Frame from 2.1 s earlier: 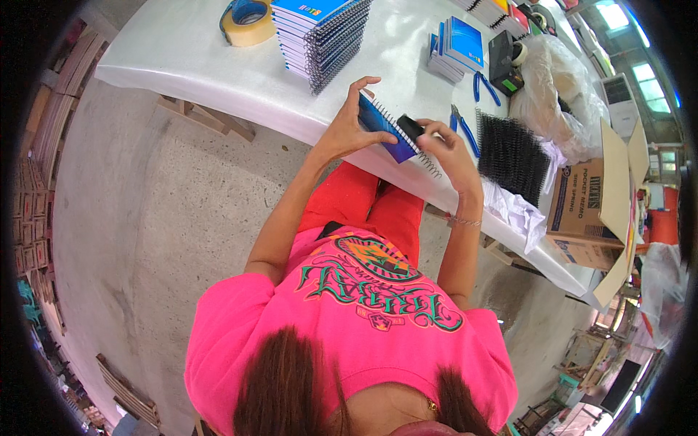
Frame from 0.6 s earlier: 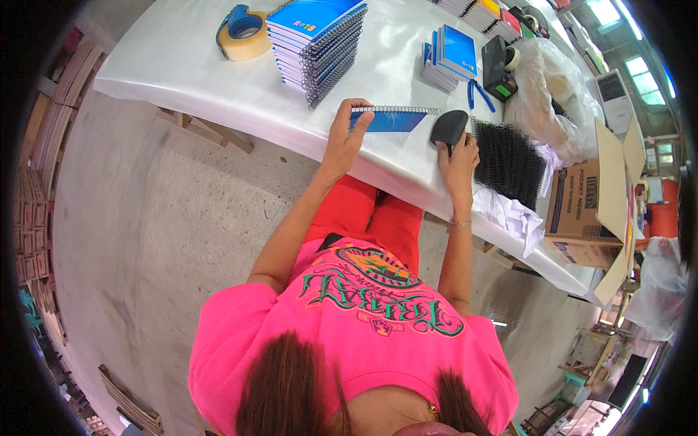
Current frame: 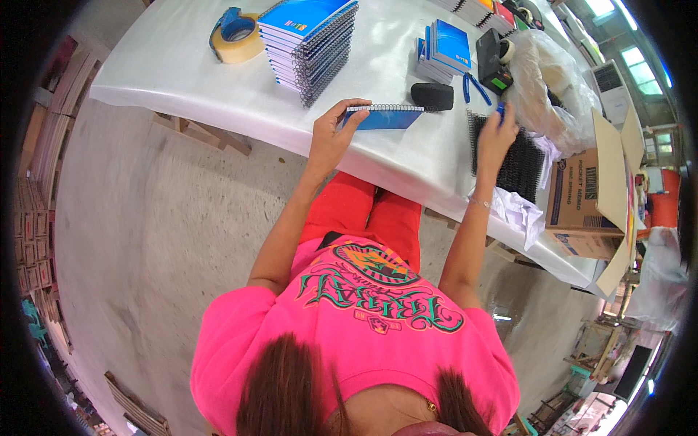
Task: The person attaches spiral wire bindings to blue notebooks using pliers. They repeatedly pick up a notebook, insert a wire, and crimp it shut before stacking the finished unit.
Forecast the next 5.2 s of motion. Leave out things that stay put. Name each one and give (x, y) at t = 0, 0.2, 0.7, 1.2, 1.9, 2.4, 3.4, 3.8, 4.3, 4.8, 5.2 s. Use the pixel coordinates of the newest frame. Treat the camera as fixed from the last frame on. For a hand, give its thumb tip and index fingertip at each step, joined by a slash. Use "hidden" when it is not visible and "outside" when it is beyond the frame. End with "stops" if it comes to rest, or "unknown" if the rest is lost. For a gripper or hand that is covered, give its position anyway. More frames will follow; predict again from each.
blue spiral notebook: (383, 117) (377, 116) (384, 116) (384, 113) (367, 88) outside outside stops
blue-handled cutting pliers: (501, 112) (484, 132) (367, 145) (361, 144) (439, 133) (440, 135) (440, 134) (440, 134) (454, 143) stops
left hand: (364, 114)/(365, 105) (362, 114)/(364, 105) (358, 117)/(362, 106) (351, 118)/(359, 104) (340, 86)/(335, 71) outside outside/(359, 11) (358, 5)/(352, 12) outside outside (240, 2)/outside
right hand: (491, 113)/(501, 102) (502, 130)/(485, 112) (364, 158)/(370, 121) (360, 154)/(365, 122) (432, 137)/(443, 123) (432, 137)/(443, 124) (431, 137)/(442, 123) (431, 137)/(443, 124) (434, 107)/(439, 97) outside outside/(335, 1)

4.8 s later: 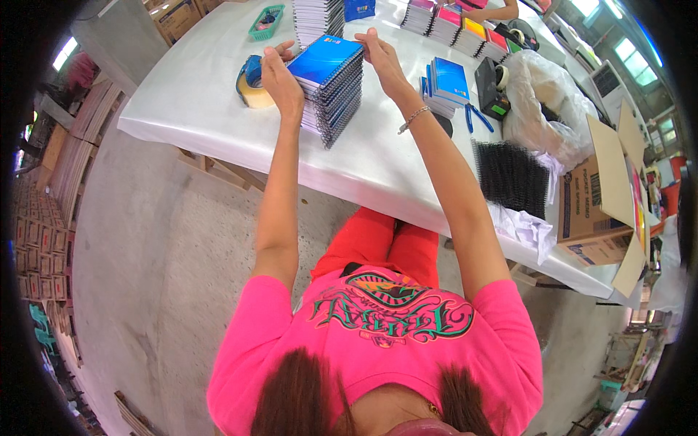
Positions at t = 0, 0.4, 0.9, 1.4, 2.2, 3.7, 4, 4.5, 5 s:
blue notebook: (450, 80) (450, 80) (450, 80) (450, 80) (450, 80) (456, 75) (425, 119) (398, 168) (400, 170)
left hand: (266, 50)/(293, 45) (265, 52)/(297, 48) (264, 53)/(297, 50) (244, 86)/(273, 72) (258, 78)/(295, 69) (421, 103)/(413, 91) (417, 125)/(416, 113) (403, 180)/(407, 162) (433, 188)/(412, 165)
right hand: (372, 28)/(353, 38) (358, 31)/(346, 49) (362, 33)/(347, 50) (403, 70)/(390, 71) (338, 102)/(341, 99) (465, 94)/(475, 86) (475, 151)/(486, 140) (531, 210)/(539, 208) (539, 208)/(544, 208)

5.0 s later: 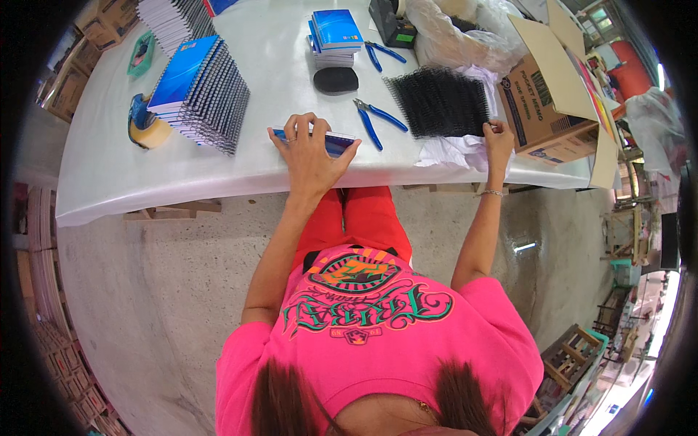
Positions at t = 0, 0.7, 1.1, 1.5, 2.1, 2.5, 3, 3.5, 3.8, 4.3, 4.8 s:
black rubber pad: (336, 81) (336, 81) (336, 81) (336, 81) (336, 81) (336, 81) (336, 81) (339, 78) (336, 102) (342, 115) (341, 125)
blue notebook: (316, 142) (316, 141) (316, 140) (317, 140) (318, 139) (317, 139) (312, 139) (298, 135) (284, 146) (291, 144) (295, 141)
black spiral wire coil: (487, 109) (419, 142) (388, 142) (385, 141) (383, 144) (392, 140) (391, 138) (371, 140) (357, 157) (362, 159) (354, 158)
left hand: (358, 146)/(326, 132) (352, 145)/(328, 132) (351, 146)/(330, 132) (352, 146)/(330, 131) (355, 144)/(329, 127) (348, 139)/(328, 126) (327, 133)/(301, 112) (314, 140)/(282, 124) (307, 151)/(267, 127) (312, 149)/(272, 120) (314, 146)/(274, 111)
right hand: (485, 124)/(491, 122) (410, 128)/(412, 115) (369, 143)/(372, 130) (369, 141)/(368, 131) (365, 143)/(368, 137) (359, 134)/(362, 129) (353, 131)/(356, 126) (347, 87)/(367, 83) (337, 119)/(344, 100) (356, 113)/(336, 115) (345, 132)/(341, 130)

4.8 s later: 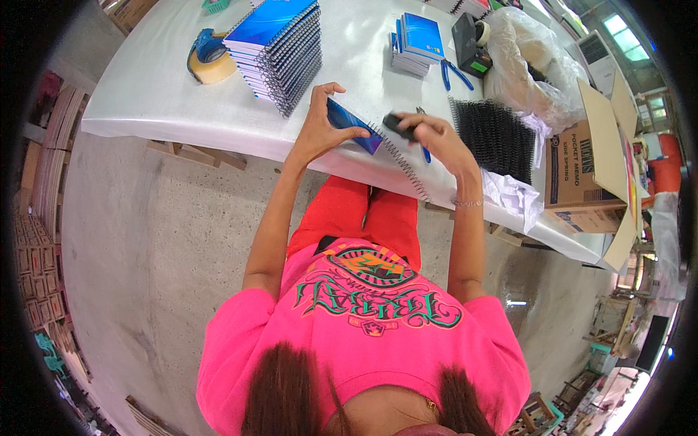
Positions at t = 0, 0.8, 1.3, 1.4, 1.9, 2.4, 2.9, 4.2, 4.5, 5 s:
black rubber pad: (400, 126) (391, 125) (388, 127) (388, 121) (380, 119) (371, 114) (358, 104) (387, 92) stops
blue-handled cutting pliers: (426, 142) (426, 142) (426, 142) (426, 142) (426, 142) (426, 142) (426, 142) (342, 142) (342, 141) (377, 152)
blue notebook: (353, 125) (355, 120) (357, 129) (358, 128) (358, 130) (360, 130) (357, 132) (369, 114) (369, 112) (362, 111)
black spiral wire coil: (401, 161) (394, 138) (385, 145) (386, 148) (381, 145) (376, 137) (368, 132) (371, 104) (371, 102) (361, 99)
left hand: (367, 137)/(340, 91) (363, 133)/(338, 84) (361, 131)/(345, 90) (360, 134)/(346, 93) (356, 127)/(349, 99) (356, 123)/(352, 93) (356, 125)/(354, 88) (335, 114)/(341, 102) (331, 118)/(342, 102) (338, 113)/(339, 99)
right hand: (402, 134)/(397, 131) (402, 124)/(396, 132) (401, 119)/(395, 128) (395, 126)/(393, 132) (393, 113)/(383, 126) (382, 114)/(378, 123) (367, 109)/(375, 115) (341, 156)/(351, 125) (339, 155)/(350, 126) (374, 141)/(366, 132)

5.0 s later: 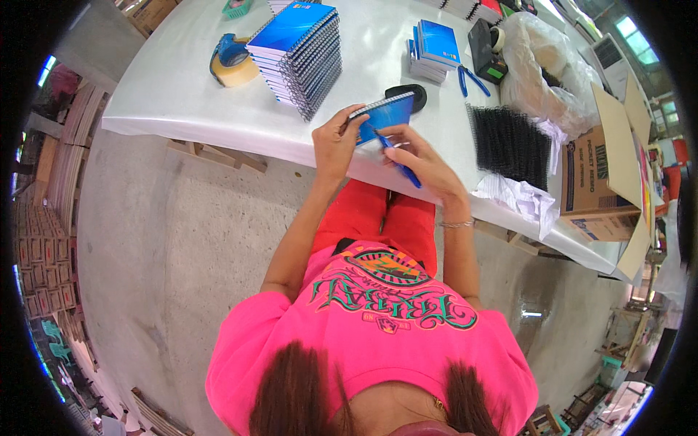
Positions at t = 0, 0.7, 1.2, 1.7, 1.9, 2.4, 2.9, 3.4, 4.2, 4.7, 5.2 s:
blue-handled cutting pliers: (397, 156) (447, 123) stops
blue notebook: (383, 116) (287, 19) (294, 26) (288, 29) stops
blue notebook: (438, 41) (438, 41) (438, 41) (449, 44) (456, 41) (471, 55) (393, 124) (387, 125) (380, 121) stops
black spiral wire coil: (382, 104) (266, 4) (274, 15) (258, 19) (258, 19) hidden hidden hidden hidden hidden hidden
black spiral wire coil: hidden hidden hidden hidden hidden hidden (550, 164) (557, 158) (438, 133) (441, 137) (437, 125)
left hand: (360, 117)/(361, 103) (254, 16)/(245, 19) (261, 27)/(254, 32) (209, 43)/(205, 33) (232, 339)/(151, 297) (422, 113)/(406, 69) (372, 122)/(392, 108) (427, 139)/(401, 117) (411, 134)/(395, 117) (415, 132)/(396, 115) (410, 123)/(398, 107)
right hand: (394, 145)/(386, 136) (441, 127)/(448, 112) (459, 85)/(463, 78) (450, 50)/(458, 56) (458, 52)/(470, 55) (457, 75)/(465, 68) (541, 170)/(553, 172) (558, 168)/(561, 167) (431, 134)/(430, 125) (427, 133)/(425, 127) (422, 119)/(428, 115)

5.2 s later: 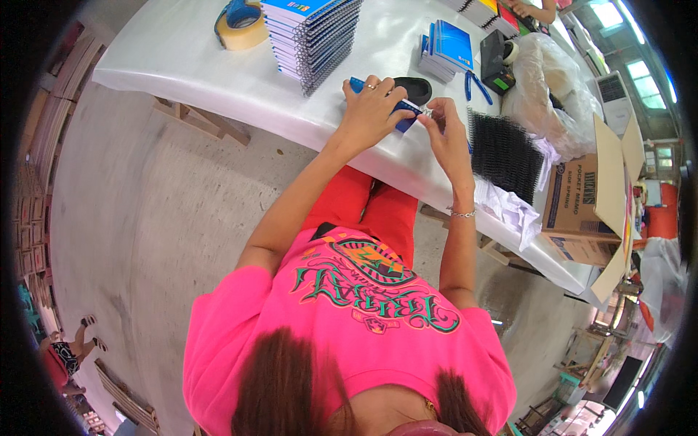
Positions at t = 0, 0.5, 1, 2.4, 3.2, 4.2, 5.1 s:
black rubber pad: (413, 90) (413, 90) (436, 103) (421, 118) (414, 122) (422, 109) (402, 111)
blue notebook: (387, 104) (379, 109) (377, 107) (397, 124) (391, 126) stops
black spiral wire coil: (438, 122) (429, 130) (434, 154) (429, 142) (413, 145) (418, 136) (405, 131)
left hand: (410, 115)/(401, 98) (388, 112)/(371, 87) (390, 120)/(373, 83) (387, 122)/(385, 94) (382, 116)/(383, 100) (382, 112)/(384, 95) (382, 114)/(382, 88)
right hand: (425, 113)/(431, 110) (418, 109)/(416, 106) (455, 108)/(436, 100) (443, 122)/(434, 122) (419, 131)/(424, 130) (434, 110)/(424, 112) (409, 115)/(408, 123)

